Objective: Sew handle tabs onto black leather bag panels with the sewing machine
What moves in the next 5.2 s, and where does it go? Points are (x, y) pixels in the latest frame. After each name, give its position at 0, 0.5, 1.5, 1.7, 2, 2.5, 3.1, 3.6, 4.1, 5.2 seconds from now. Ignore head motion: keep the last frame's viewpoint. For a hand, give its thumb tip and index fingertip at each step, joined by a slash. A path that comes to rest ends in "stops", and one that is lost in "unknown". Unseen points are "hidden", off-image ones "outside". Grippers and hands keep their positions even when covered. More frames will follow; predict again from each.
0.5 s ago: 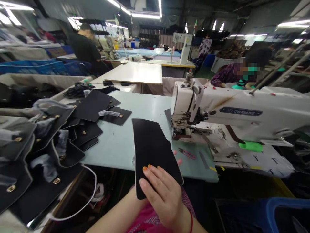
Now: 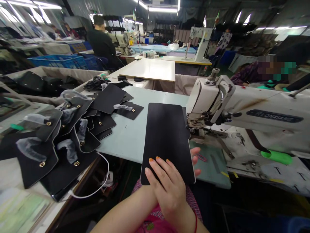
black leather bag panel with wrapped handle: (167, 141) (164, 131) (177, 126) (177, 127) (177, 128) (175, 126) (174, 125) (173, 124) (174, 119) (168, 130)
right hand: (151, 176)/(142, 170) (168, 162)/(166, 147) (187, 133)/(184, 142) (187, 133)/(183, 141) (186, 133)/(183, 141) (185, 135)/(179, 144) (184, 132)/(177, 139) (182, 131)/(176, 137) (181, 132)/(177, 139) (191, 135)/(191, 147)

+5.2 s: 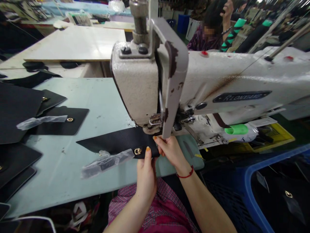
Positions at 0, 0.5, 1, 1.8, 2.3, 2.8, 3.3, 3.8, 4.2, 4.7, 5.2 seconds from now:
black leather bag panel with wrapped handle: (121, 143) (125, 144) (125, 144) (125, 144) (125, 144) (120, 142) (118, 155) (117, 148) (116, 152) (114, 154) (110, 149)
black leather bag panel with wrapped handle: hidden (141, 104) (133, 94) (95, 84) hidden hidden hidden hidden hidden hidden hidden
pink thread snips: hidden hidden (169, 157) (131, 132) (173, 149) (176, 155) stops
right hand: (155, 136)/(159, 150) (171, 146)/(170, 145) (168, 159)/(166, 155) (136, 138)/(134, 141) (173, 152)/(172, 148) (153, 144)/(154, 153) (152, 147)/(157, 158) (151, 141)/(157, 151) (153, 149)/(153, 158) (152, 151)/(150, 159) (151, 151)/(151, 161)

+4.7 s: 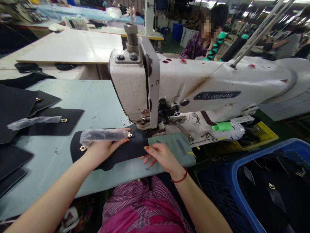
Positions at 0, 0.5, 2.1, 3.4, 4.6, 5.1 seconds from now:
black leather bag panel with wrapped handle: (109, 148) (105, 145) (116, 140) hidden (115, 159) (126, 158)
left hand: (126, 140)/(128, 131) (128, 141)/(129, 134) (133, 149)/(126, 161) unknown
right hand: (145, 146)/(144, 155) (145, 147)/(146, 157) (143, 132)/(144, 143) (147, 140)/(145, 146) (150, 149)/(147, 152) (145, 138)/(138, 143)

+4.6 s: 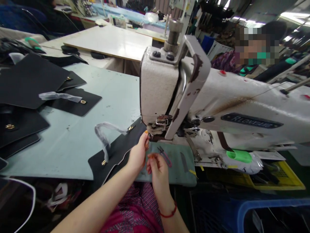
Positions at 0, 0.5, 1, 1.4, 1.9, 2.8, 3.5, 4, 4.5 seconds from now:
black leather bag panel with wrapped handle: (115, 154) (125, 156) (122, 173) (141, 181) (137, 178) (136, 174) (137, 163) (137, 156) (134, 151)
left hand: (147, 132)/(147, 143) (137, 142)/(140, 141) (147, 131)/(152, 122) (149, 132)/(151, 129) (136, 159)/(136, 155) (139, 153)/(136, 150) (143, 137)/(140, 134) (144, 128)/(141, 126) (145, 124)/(143, 119)
right hand: (151, 155)/(147, 157) (150, 141)/(141, 145) (144, 139)/(144, 152) (149, 141)/(149, 151) (144, 166)/(140, 172) (146, 166)/(143, 176) (147, 149)/(143, 155) (148, 139)/(143, 145) (147, 138)/(147, 150)

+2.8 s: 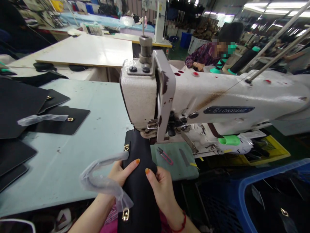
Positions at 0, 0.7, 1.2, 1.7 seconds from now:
black leather bag panel with wrapped handle: (139, 180) (139, 169) (137, 162) (133, 158)
left hand: (139, 159)/(136, 156) (140, 142)/(136, 140) (139, 134)/(136, 132) (140, 130)/(137, 125)
right hand: (147, 170)/(147, 180) (146, 153)/(143, 160) (145, 144)/(141, 150) (144, 142)/(146, 154)

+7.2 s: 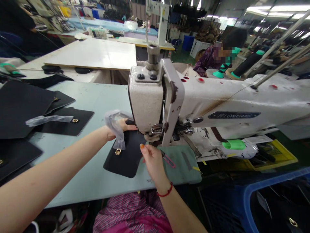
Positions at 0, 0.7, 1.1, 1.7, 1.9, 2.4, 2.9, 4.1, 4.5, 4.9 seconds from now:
black leather bag panel with wrapped handle: (127, 148) (139, 152) (138, 151) (137, 148) (137, 148) (138, 146) (138, 147) (139, 151) (139, 148) (140, 143)
right hand: (142, 145)/(145, 157) (147, 148)/(153, 160) (147, 147)/(154, 158) (146, 144)/(152, 156) (147, 145)/(153, 155) (147, 145)/(150, 156) (153, 145)/(154, 150) (157, 141)/(159, 145) (157, 141)/(158, 146) (153, 145)/(152, 152)

